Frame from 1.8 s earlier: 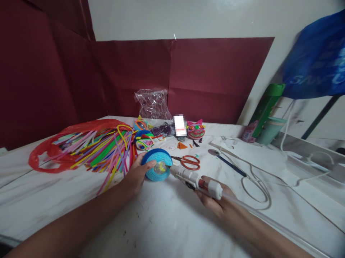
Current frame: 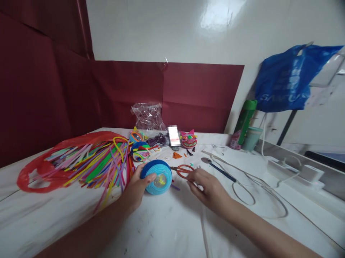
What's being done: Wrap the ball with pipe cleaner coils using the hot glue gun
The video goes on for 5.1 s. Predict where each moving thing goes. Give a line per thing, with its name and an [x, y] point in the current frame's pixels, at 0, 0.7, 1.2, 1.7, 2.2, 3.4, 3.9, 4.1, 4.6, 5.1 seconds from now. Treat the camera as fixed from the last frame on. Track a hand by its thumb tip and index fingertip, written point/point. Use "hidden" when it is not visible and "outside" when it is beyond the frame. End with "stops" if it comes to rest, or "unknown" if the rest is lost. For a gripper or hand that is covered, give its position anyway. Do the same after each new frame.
left hand: [155, 172]/[150, 163] [160, 177]/[153, 165] [157, 174]/[150, 164] [157, 173]/[154, 165] [160, 177]/[153, 167] [160, 178]/[152, 166] [161, 178]/[154, 165] [163, 181]/[155, 165] [155, 172]/[148, 161] [154, 172]/[148, 160]
right hand: [191, 180]/[188, 182] [174, 181]/[170, 184] [174, 186]/[164, 175] [176, 184]/[166, 171] [175, 187]/[165, 175] [172, 191]/[162, 183] [171, 192]/[161, 183] [170, 193]/[161, 185] [180, 170]/[183, 178] [176, 177]/[178, 182]

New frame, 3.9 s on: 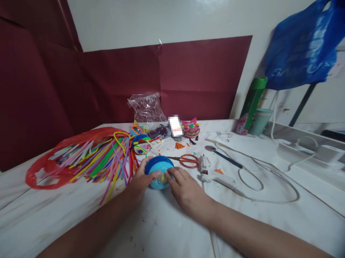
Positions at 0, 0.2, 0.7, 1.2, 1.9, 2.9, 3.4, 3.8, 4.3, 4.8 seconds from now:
ball wrapped in blue pipe cleaners: [160, 172] [160, 173] [153, 167] [154, 168] [155, 169] [156, 170] stops
left hand: [161, 170]/[154, 158] [163, 172]/[155, 157] [155, 164]/[148, 153] [154, 164]/[147, 153] [156, 166]/[148, 154] [157, 168]/[150, 157] [161, 172]/[151, 156] stops
right hand: [172, 183]/[161, 175] [171, 184]/[161, 176] [180, 161]/[183, 168] [176, 168]/[178, 172] [179, 173]/[178, 175] [176, 176]/[168, 174] [173, 184]/[161, 177] [173, 185]/[161, 178] [175, 183]/[164, 177] [173, 185]/[161, 176]

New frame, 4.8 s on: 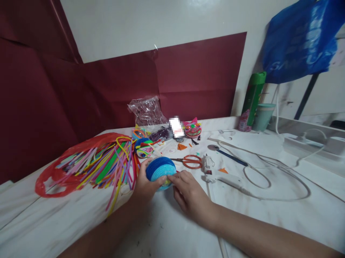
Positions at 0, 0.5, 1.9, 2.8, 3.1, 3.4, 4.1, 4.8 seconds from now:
ball wrapped in blue pipe cleaners: [161, 173] [163, 174] [163, 174] [159, 171] [159, 171] [159, 172] [157, 170] [156, 167]
white hot glue gun: [211, 173] [211, 173] [211, 173] [211, 173] [211, 173] [211, 173] [211, 170] [197, 173]
left hand: [165, 175]/[152, 159] [164, 171]/[154, 160] [166, 177]/[155, 160] [161, 170]/[151, 158] [161, 171]/[152, 158] [160, 171]/[151, 158] [160, 167]/[150, 155] [153, 166]/[147, 155]
right hand: [176, 187]/[164, 179] [175, 187]/[165, 180] [176, 176]/[176, 175] [176, 170]/[181, 173] [178, 171]/[184, 176] [173, 177]/[175, 177] [224, 182]/[220, 178] [194, 182]/[190, 181]

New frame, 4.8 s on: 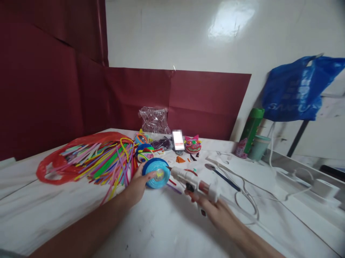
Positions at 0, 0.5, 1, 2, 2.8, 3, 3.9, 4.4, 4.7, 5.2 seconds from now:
white hot glue gun: [196, 185] [190, 195] [189, 198] [190, 200] [190, 200] [190, 200] [204, 182] [212, 183] [209, 184] [209, 187]
left hand: [156, 171]/[150, 160] [160, 174]/[153, 160] [161, 175]/[153, 161] [161, 176]/[153, 161] [162, 176]/[154, 161] [162, 176]/[154, 161] [160, 174]/[154, 161] [159, 168]/[157, 161] [162, 171]/[159, 165] [161, 175]/[154, 162]
right hand: [193, 193]/[188, 192] [190, 203]/[193, 208] [190, 206]/[193, 211] [190, 206]/[191, 211] [191, 208]/[192, 212] [191, 207]/[191, 212] [208, 192]/[205, 191] [218, 189]/[214, 187] [213, 188]/[214, 184] [220, 174]/[219, 173]

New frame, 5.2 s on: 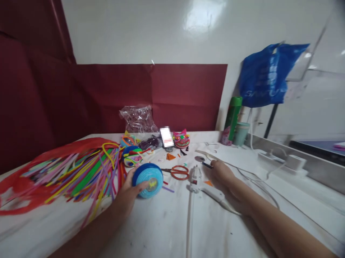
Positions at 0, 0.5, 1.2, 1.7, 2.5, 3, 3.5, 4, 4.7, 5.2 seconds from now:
ball wrapped in blue pipe cleaners: [148, 180] [149, 183] [152, 183] [153, 184] stops
slim dark blue craft tool: [211, 167] [176, 192] [175, 195] [175, 196] [176, 198] [175, 199] [176, 199] [176, 199] [176, 201] [177, 203]
left hand: [148, 180]/[140, 167] [154, 185]/[142, 168] [157, 191]/[144, 168] [157, 193]/[145, 168] [159, 191]/[145, 171] [157, 187]/[146, 171] [155, 185]/[147, 171] [159, 191]/[147, 171] [156, 187]/[148, 172] [155, 184]/[147, 172]
right hand: [209, 166]/[207, 165] [179, 192]/[173, 193] [176, 196]/[173, 200] [175, 197]/[172, 201] [172, 196]/[175, 205] [171, 196]/[176, 205] [171, 197]/[176, 205] [171, 197]/[176, 205] [171, 198]/[176, 206] [171, 201]/[170, 209]

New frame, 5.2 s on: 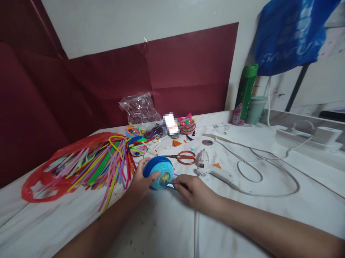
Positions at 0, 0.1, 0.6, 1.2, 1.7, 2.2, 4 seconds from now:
ball wrapped in blue pipe cleaners: [158, 173] [159, 173] [159, 174] [160, 173] [156, 169] [165, 178] [122, 151]
slim dark blue craft tool: [181, 187] [182, 183] [180, 185] [181, 178] [218, 153] [226, 156] [226, 156]
left hand: [159, 171]/[151, 160] [160, 171]/[151, 160] [161, 172]/[152, 160] [160, 171]/[151, 160] [151, 165]/[148, 157] [163, 176]/[158, 164] [115, 148]/[114, 143]
right hand: [176, 185]/[176, 192] [176, 182]/[176, 189] [175, 182]/[180, 190] [177, 173]/[183, 183] [208, 149]/[209, 151] [172, 194]/[169, 161] [216, 168]/[216, 167]

